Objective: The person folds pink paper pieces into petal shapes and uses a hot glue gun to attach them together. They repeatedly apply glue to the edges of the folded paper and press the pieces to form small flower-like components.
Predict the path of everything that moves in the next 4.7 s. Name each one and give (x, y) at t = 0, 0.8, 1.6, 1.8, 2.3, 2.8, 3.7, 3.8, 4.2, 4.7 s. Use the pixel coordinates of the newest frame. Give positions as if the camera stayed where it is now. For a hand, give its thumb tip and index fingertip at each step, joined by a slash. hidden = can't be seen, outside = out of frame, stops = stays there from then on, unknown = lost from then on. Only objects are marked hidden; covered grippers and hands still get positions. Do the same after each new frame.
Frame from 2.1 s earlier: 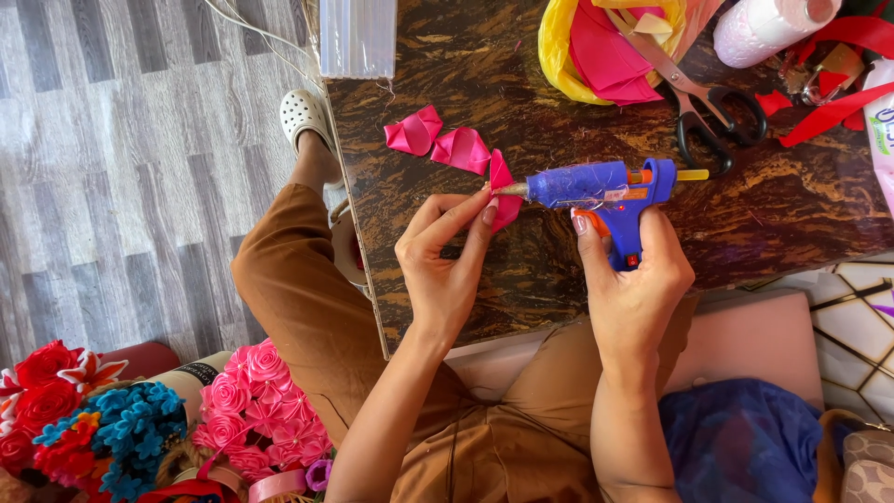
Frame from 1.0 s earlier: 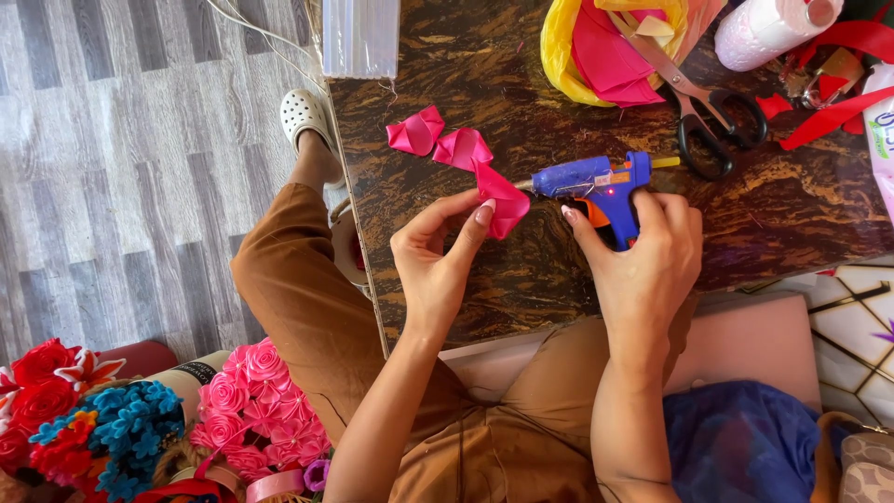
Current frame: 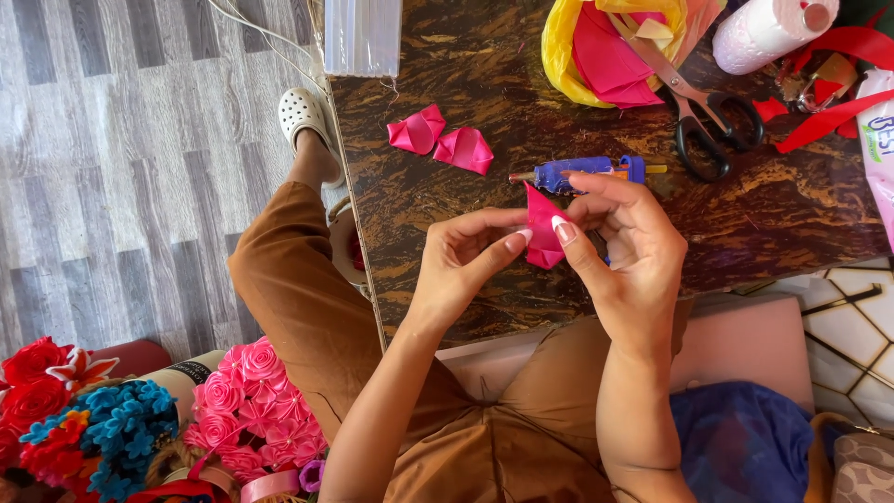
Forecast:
folded pink petal: (543, 229) (543, 252) (551, 266) (551, 275) (548, 278) (548, 276) (547, 260) (548, 260) (527, 243) (477, 213)
left hand: (532, 240)/(536, 217) (532, 241)/(541, 236) (535, 254)/(545, 248) (533, 255)/(544, 249) (522, 244)/(538, 243) (538, 259)/(544, 240) (533, 246)/(538, 234) (531, 247)/(539, 231) (521, 229)/(524, 225) (469, 196)/(468, 190)
right hand: (556, 221)/(574, 178) (548, 240)/(550, 218) (557, 248)/(549, 232) (558, 253)/(550, 243) (557, 246)/(547, 239) (556, 242)/(542, 238) (551, 222)/(547, 220) (553, 220)/(551, 220) (562, 218)/(559, 221) (603, 232)/(647, 220)

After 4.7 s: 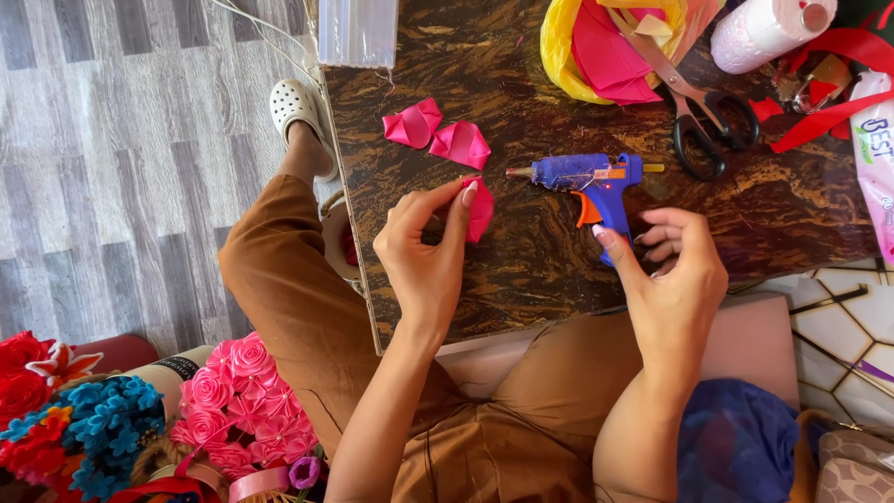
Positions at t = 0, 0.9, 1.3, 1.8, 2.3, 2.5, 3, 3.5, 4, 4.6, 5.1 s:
blue hot glue gun: (592, 182) (572, 184) (569, 189) (585, 201) (586, 202) (584, 202) (593, 204) (592, 206) (591, 204) (626, 233) (631, 245)
red ribbon scrap: (820, 123) (820, 123) (820, 123) (799, 105) (835, 114) (825, 123) (866, 145) (878, 146) (842, 161) (766, 195) (632, 193)
pink and white wipes pack: (876, 156) (876, 156) (876, 156) (876, 156) (876, 156) (876, 156) (876, 156) outside outside outside outside
left hand: (469, 192)/(468, 186) (576, 240)/(551, 215) (569, 233)/(540, 232) (576, 244)/(553, 250) (576, 250)/(565, 238) (572, 247)/(550, 247) (578, 249)/(575, 228) (577, 250)/(567, 234) (576, 248)/(565, 234) (598, 279)/(591, 256) (603, 295)/(597, 271)
right hand: (602, 231)/(646, 220) (570, 254)/(585, 256) (763, 157)/(757, 171) (790, 97)/(797, 95) (857, 102)/(865, 99) (825, 98)/(844, 84) outside outside (860, 156)/outside (794, 129)/(816, 130) (661, 170)/(648, 164)

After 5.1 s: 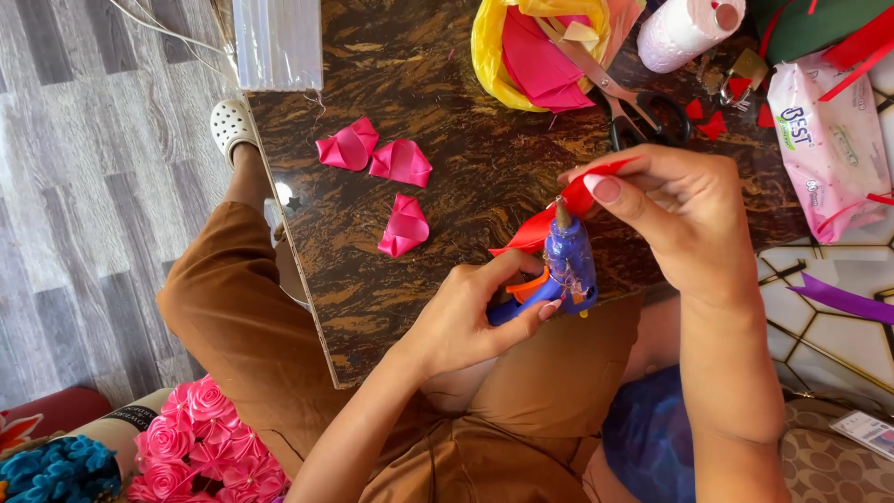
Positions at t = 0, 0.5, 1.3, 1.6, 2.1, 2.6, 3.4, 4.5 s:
blue hot glue gun: (566, 263) (567, 263) (564, 262) (572, 269) (586, 279) (578, 273) (571, 269) (527, 229)
red ribbon scrap: (562, 210) (547, 218) (511, 221) (509, 224) (540, 219) (745, 95) (739, 134) (739, 134)
pink and white wipes pack: (830, 145) (830, 145) (830, 145) (830, 145) (830, 145) (830, 145) (830, 145) (821, 105)
left hand: (549, 310)/(543, 286) (550, 309)/(543, 285) (545, 304)/(537, 276) (548, 309)/(543, 285) (554, 322)/(558, 289) (552, 314)/(556, 287) (552, 311)/(547, 282) (524, 265)/(509, 256)
right hand: (590, 182)/(579, 176) (592, 195)/(575, 199) (562, 209)/(575, 202) (572, 210)/(579, 207) (617, 186)/(612, 178) (888, 63)/(857, 99) (763, 124)/(775, 130) (811, 119)/(813, 125)

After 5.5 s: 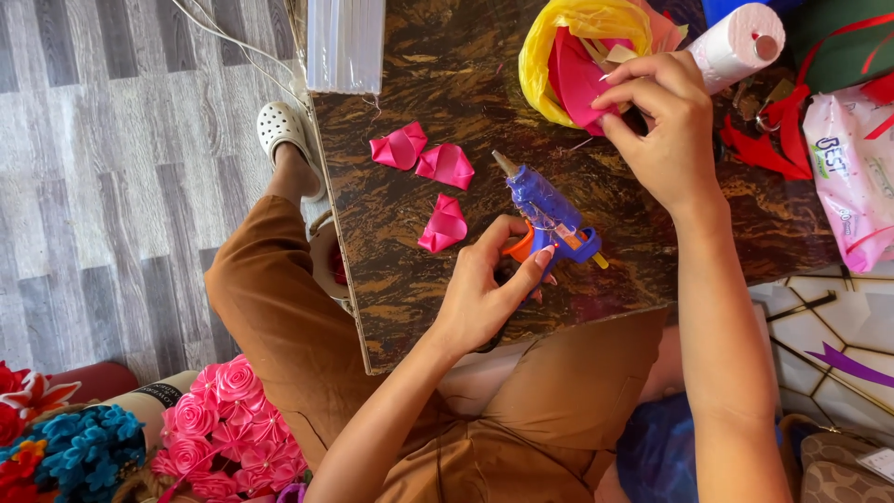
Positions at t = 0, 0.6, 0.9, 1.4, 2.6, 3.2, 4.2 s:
blue hot glue gun: (548, 218) (532, 210) (536, 211) (537, 215) (687, 260) (650, 241) (634, 228)
flat pink strip: (587, 95) (560, 164) (541, 178) (532, 165) (491, 236) (455, 236) (460, 250)
left hand: (548, 253)/(533, 251) (519, 235)/(525, 242) (518, 231)/(529, 238) (529, 241)/(534, 237) (506, 232)/(504, 226) (508, 227)/(511, 239) (512, 235)/(496, 245)
right hand: (604, 105)/(599, 103) (586, 199)/(588, 198) (569, 243)/(580, 252) (555, 269)/(558, 258) (634, 291)/(642, 249) (615, 254)/(637, 270) (607, 238)/(627, 257)

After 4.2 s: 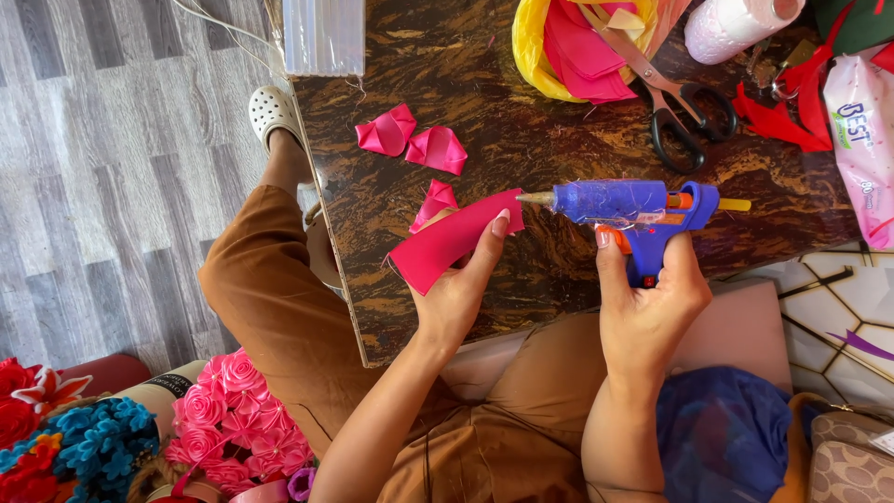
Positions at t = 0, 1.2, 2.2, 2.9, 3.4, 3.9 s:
blue hot glue gun: (637, 212) (632, 204) (592, 185) stops
flat pink strip: (454, 239) (468, 253) (432, 225) (458, 237) stops
left hand: (508, 222)/(492, 232) (517, 227)/(513, 232) (469, 206)/(468, 219) (514, 216)/(499, 217) (508, 222)/(478, 209) (496, 218)/(491, 205)
right hand: (610, 221)/(631, 241) (596, 218)/(633, 239) (634, 214)/(652, 202) (518, 212)/(522, 200) (531, 216)/(522, 208) (536, 224)/(512, 213)

